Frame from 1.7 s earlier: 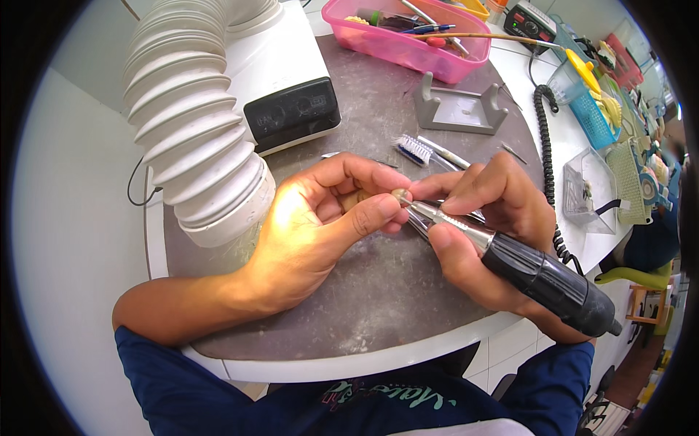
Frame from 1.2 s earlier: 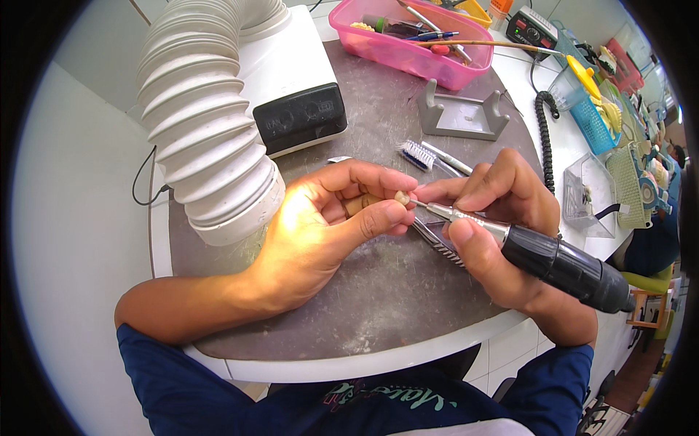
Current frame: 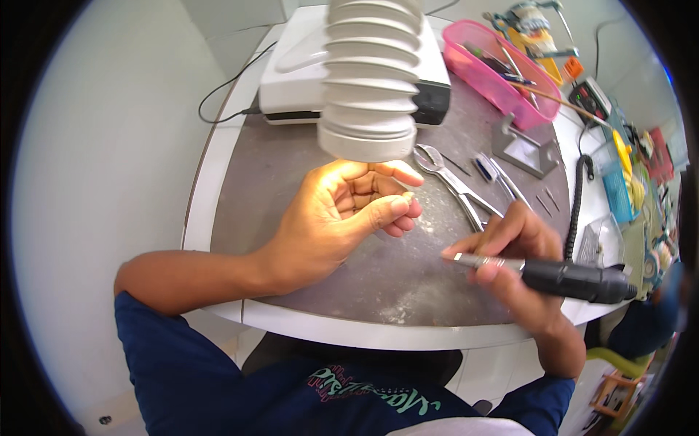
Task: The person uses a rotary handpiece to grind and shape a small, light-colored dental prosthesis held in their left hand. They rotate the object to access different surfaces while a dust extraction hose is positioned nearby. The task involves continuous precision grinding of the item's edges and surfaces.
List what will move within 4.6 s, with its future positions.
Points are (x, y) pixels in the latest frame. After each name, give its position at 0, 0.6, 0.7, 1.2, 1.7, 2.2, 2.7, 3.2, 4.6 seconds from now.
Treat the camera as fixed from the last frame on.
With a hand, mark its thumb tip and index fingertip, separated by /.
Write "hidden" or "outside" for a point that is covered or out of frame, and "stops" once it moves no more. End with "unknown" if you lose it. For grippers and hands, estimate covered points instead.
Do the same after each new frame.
black and silver rotary handpiece: (546, 277) (539, 243) (536, 233) (497, 220) (493, 216) (493, 215) (488, 215) (487, 216) (497, 226)
left hand: (404, 201)/(417, 184) (394, 191)/(408, 183) (392, 188)/(405, 182) (378, 177)/(387, 178) (379, 180)/(387, 180) (378, 182)/(385, 178) (383, 186)/(389, 174) (379, 188)/(389, 181) (369, 186)/(372, 175)
right hand: (482, 270)/(491, 253) (473, 220)/(487, 210) (470, 207)/(486, 199) (431, 195)/(447, 184) (427, 198)/(442, 186) (426, 199)/(441, 184) (422, 203)/(436, 184) (422, 205)/(437, 183) (420, 199)/(433, 191)

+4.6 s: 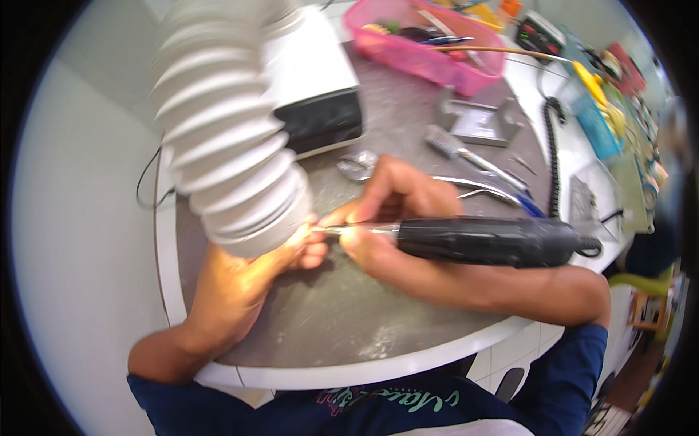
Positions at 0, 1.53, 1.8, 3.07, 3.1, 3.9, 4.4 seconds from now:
black and silver rotary handpiece: (453, 240) (367, 194) (397, 175) (423, 175) (450, 167) (469, 192) (459, 233)
left hand: (301, 236)/(305, 219) (540, 20)/(534, 18) (516, 43)/(511, 30) unknown
right hand: (352, 239)/(368, 223) (298, 217)/(310, 195) (320, 214)/(313, 161) (335, 205)/(346, 200) (366, 181)/(375, 181) (380, 169)/(376, 170) (369, 221)/(382, 201)

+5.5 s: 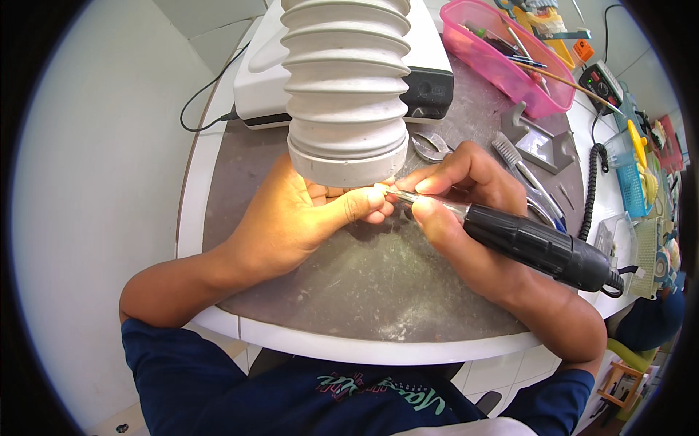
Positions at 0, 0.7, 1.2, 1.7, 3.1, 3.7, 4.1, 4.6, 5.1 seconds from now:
black and silver rotary handpiece: (502, 231) (499, 231) (505, 235) (498, 239) (472, 240) (469, 232) stops
small light-colored dental prosthesis: (380, 190) (379, 192) (376, 192) (378, 194) (346, 183) stops
left hand: (381, 192)/(388, 178) (378, 195)/(383, 177) (376, 200)/(381, 174) (376, 200)/(380, 175) (347, 188)/(343, 169) (345, 185)/(342, 167) (345, 186)/(346, 164) stops
right hand: (422, 213)/(432, 194) (417, 213)/(429, 194) (424, 213)/(435, 195) (423, 217)/(431, 199) (413, 224)/(424, 199) stops

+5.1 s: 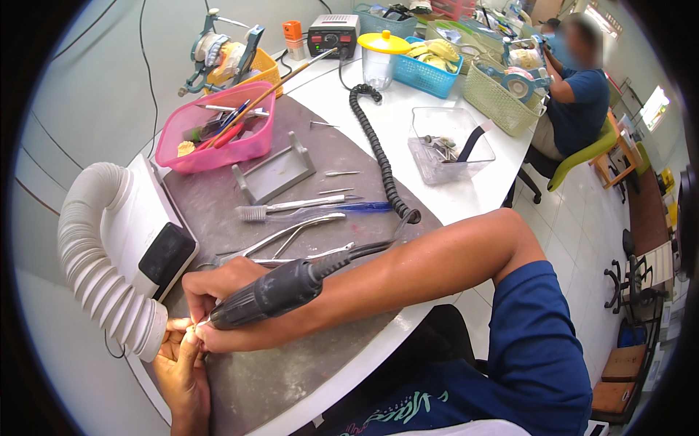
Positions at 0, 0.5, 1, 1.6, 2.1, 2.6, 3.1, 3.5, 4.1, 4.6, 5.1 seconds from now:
black and silver rotary handpiece: (257, 300) (264, 298) (267, 298) (269, 301) (271, 298) (269, 297) (267, 298) (285, 289) (264, 294) (271, 296) (269, 303)
right hand: (213, 339)/(215, 318) (209, 340)/(214, 317) (212, 337)/(213, 316) (215, 339)/(214, 318) (213, 337)/(213, 316) (213, 336)/(215, 316) (212, 335)/(212, 314) (214, 321)/(219, 307) (216, 318)/(218, 303) (223, 324)/(221, 307) (219, 331)/(218, 312)

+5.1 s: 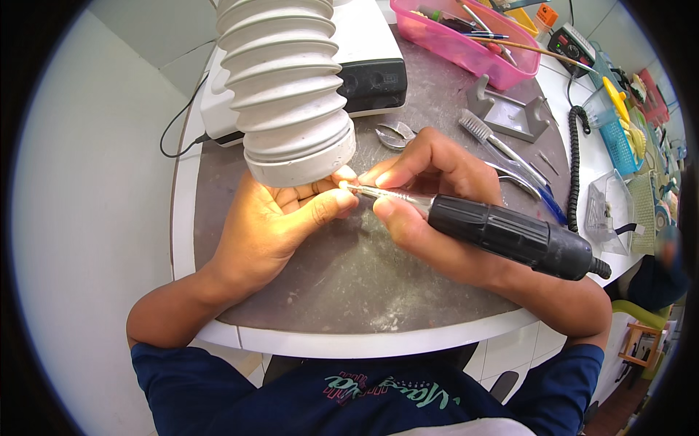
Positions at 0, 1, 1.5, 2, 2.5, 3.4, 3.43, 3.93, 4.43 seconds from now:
black and silver rotary handpiece: (475, 223) (467, 232) (467, 236) (458, 238) (446, 224) (433, 224) stops
small light-colored dental prosthesis: (344, 185) (342, 187) (340, 188) (323, 189) (318, 183) stops
left hand: (344, 195)/(346, 172) (343, 199)/(344, 173) (340, 200)/(341, 174) (323, 198)/(323, 175) (321, 191)/(320, 168) stops
right hand: (379, 208)/(390, 187) (377, 215)/(387, 190) (376, 217)/(389, 193) (370, 219)/(384, 191) (376, 222)/(385, 191) (366, 218)/(379, 192) (366, 218)/(379, 192) (370, 222)/(381, 188) (369, 216)/(382, 190)

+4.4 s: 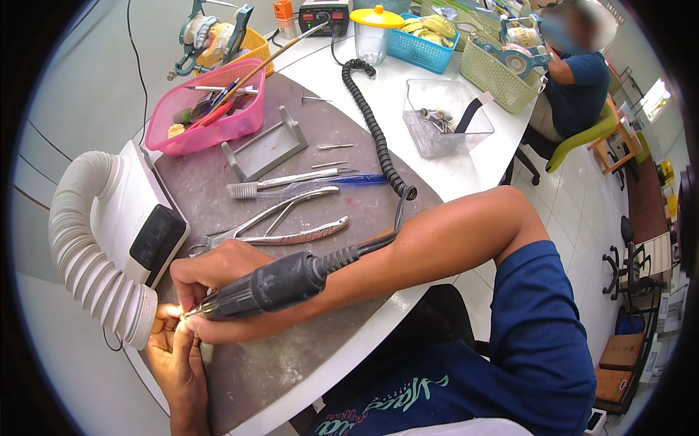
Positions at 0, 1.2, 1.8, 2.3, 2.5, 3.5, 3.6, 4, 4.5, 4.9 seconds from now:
black and silver rotary handpiece: (253, 294) (278, 280) (272, 279) (258, 271) (257, 264) (258, 247) (258, 243) (258, 232) (259, 256) (250, 267)
small light-colored dental prosthesis: (183, 317) (185, 314) hidden hidden hidden hidden (205, 318) (192, 291) hidden hidden
left hand: (187, 321)/(178, 307) (186, 318)/(180, 304) (174, 327)/(176, 318) (172, 326)/(172, 319) (203, 330)/(203, 331) (207, 325)/(201, 317) (205, 319)/(203, 307) (189, 298)/(195, 277) (196, 295)/(194, 272) (195, 296)/(192, 278)
right hand: (200, 329)/(202, 304) (205, 319)/(206, 296) (205, 310)/(207, 288) (202, 305)/(207, 288) (199, 300)/(205, 283) (200, 281)/(205, 272) (198, 277)/(206, 267) (195, 252)/(204, 245) (207, 275)/(214, 257) (208, 285)/(209, 270)

